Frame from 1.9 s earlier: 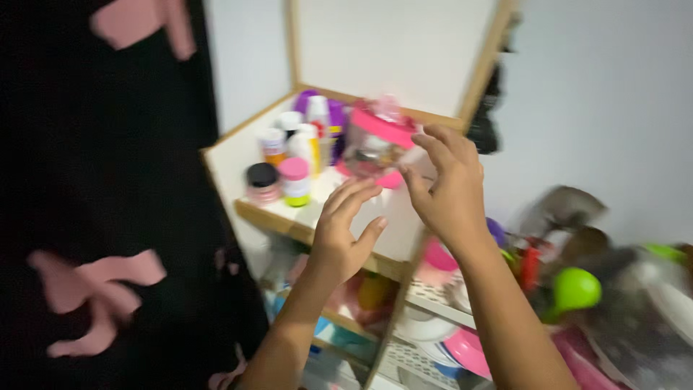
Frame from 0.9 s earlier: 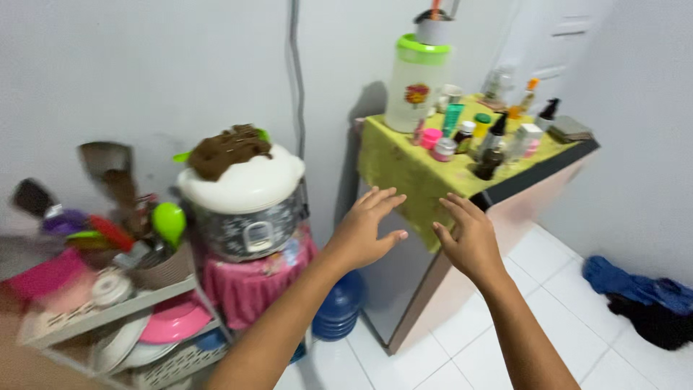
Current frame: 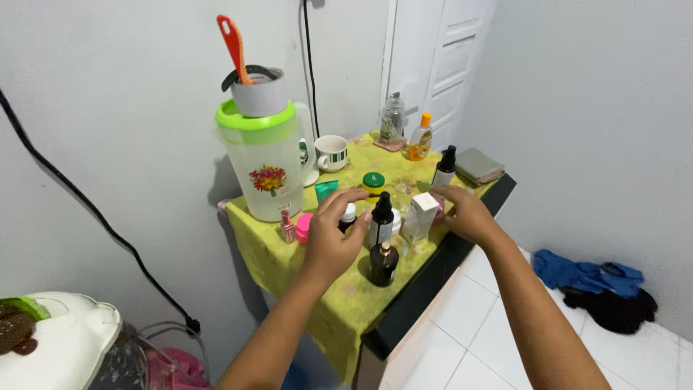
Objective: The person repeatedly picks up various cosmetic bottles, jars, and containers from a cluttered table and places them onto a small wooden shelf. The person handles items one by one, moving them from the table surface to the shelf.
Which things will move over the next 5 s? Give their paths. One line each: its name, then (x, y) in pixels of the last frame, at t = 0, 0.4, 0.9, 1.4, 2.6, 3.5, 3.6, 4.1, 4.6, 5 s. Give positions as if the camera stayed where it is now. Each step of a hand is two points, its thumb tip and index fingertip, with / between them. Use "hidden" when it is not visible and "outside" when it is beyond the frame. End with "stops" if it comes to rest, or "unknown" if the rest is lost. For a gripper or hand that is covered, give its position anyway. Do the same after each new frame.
small pink jar: (439, 214) (432, 199) (400, 178) outside hidden hidden hidden hidden hidden hidden
left hand: (366, 216)/(363, 194) (381, 198)/(375, 178) (394, 227)/(370, 206) outside unknown
right hand: (442, 217)/(432, 189) (433, 208)/(421, 186) (403, 192)/(394, 149) outside unknown

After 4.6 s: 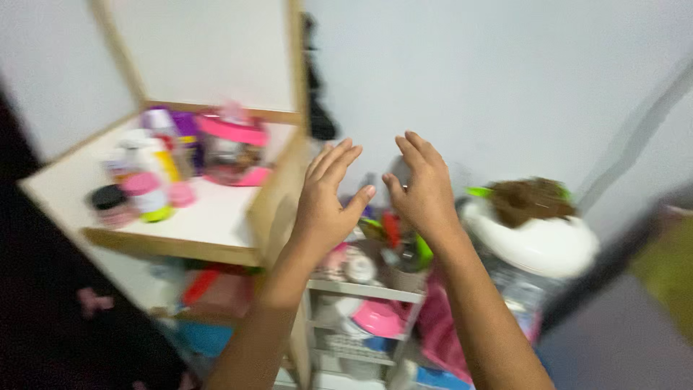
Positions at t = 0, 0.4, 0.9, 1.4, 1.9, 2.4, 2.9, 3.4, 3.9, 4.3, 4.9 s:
small brown bottle with white cap: outside outside outside outside outside outside (530, 369) (311, 327) (197, 214) (178, 127) (178, 137)
left hand: (371, 190)/(358, 147) (631, 288)/(631, 235) outside outside outside outside (478, 339)/(469, 304) (307, 342)/(293, 313) (212, 254)/(187, 243) (186, 196)/(180, 188) (201, 199)/(195, 194)
right hand: (387, 178)/(401, 137) (689, 292)/outside outside outside outside outside (512, 347)/(480, 329) (312, 325)/(307, 298) (196, 230)/(201, 215) (186, 145)/(199, 137) (210, 156)/(210, 140)

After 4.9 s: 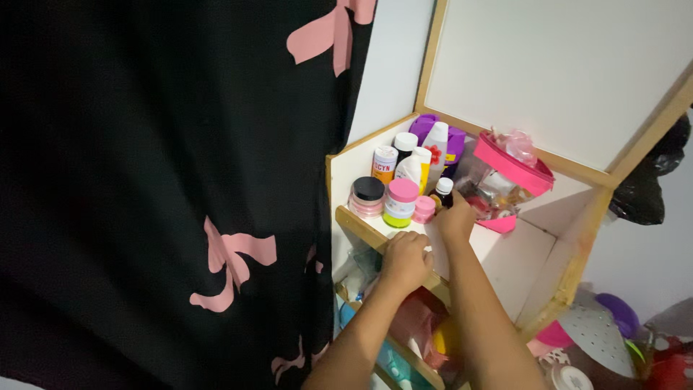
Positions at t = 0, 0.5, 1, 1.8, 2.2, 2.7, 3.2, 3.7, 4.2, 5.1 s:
small brown bottle with white cap: (442, 195) (426, 186) stops
left hand: (429, 254)/(425, 247) (435, 256)/(429, 250) (523, 241)/(526, 224) unknown
right hand: (440, 203)/(446, 188) (451, 201)/(458, 186) (595, 253)/(618, 216) unknown

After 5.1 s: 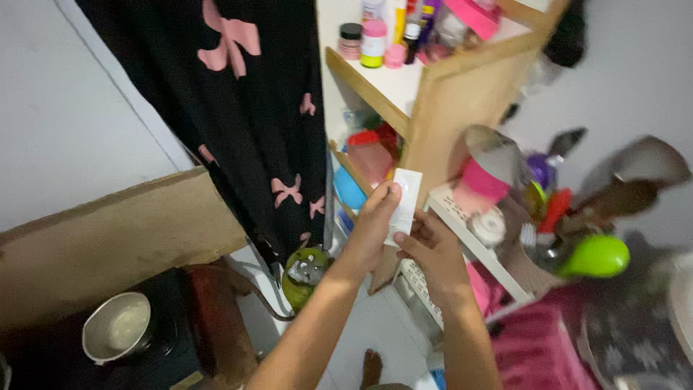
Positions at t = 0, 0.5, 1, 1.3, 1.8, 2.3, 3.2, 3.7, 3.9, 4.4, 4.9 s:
white cosmetic box: (403, 207) (348, 77) (406, 49) (417, 56) (415, 47) (410, 29) stops
left hand: (393, 189)/(409, 192) (325, 84)/(337, 82) (356, 77)/(355, 66) (358, 78)/(354, 69) (359, 78)/(357, 71) (374, 64)/(370, 47) outside unknown
right hand: (398, 236)/(400, 211) (338, 99)/(345, 83) (388, 68)/(407, 61) (404, 72)/(420, 69) (402, 65)/(412, 66) (392, 28)/(409, 7) outside unknown

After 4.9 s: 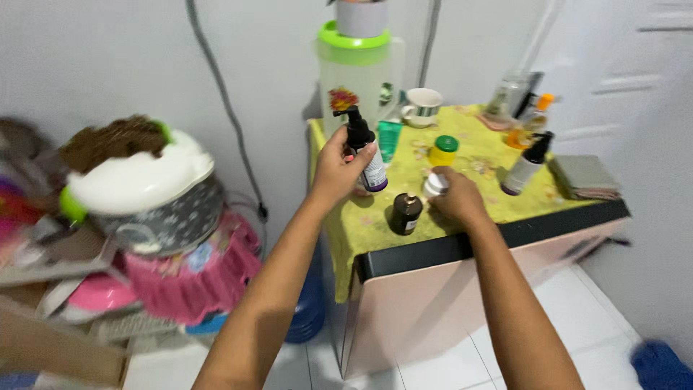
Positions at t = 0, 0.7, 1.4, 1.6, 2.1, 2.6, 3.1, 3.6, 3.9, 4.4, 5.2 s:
spray bottle with black nozzle and white label: (365, 151) (162, 277) outside outside outside outside outside outside outside outside outside
small white jar: (436, 185) (235, 202) outside outside outside outside outside outside outside stops
left hand: (373, 148)/(367, 138) (175, 264)/(158, 245) outside outside outside outside outside outside outside outside outside
right hand: (431, 201)/(438, 170) (230, 225)/(224, 178) outside outside outside outside outside outside outside outside outside

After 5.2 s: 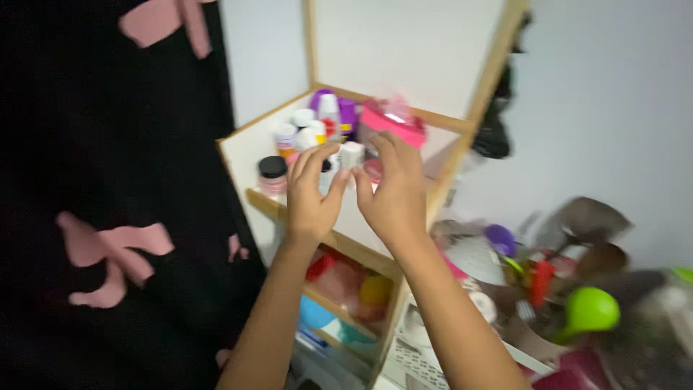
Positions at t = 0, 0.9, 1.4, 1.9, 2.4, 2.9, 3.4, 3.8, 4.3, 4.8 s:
dark perfume bottle with gold top: hidden hidden hidden hidden outside outside outside (275, 261) (245, 137) (259, 130)

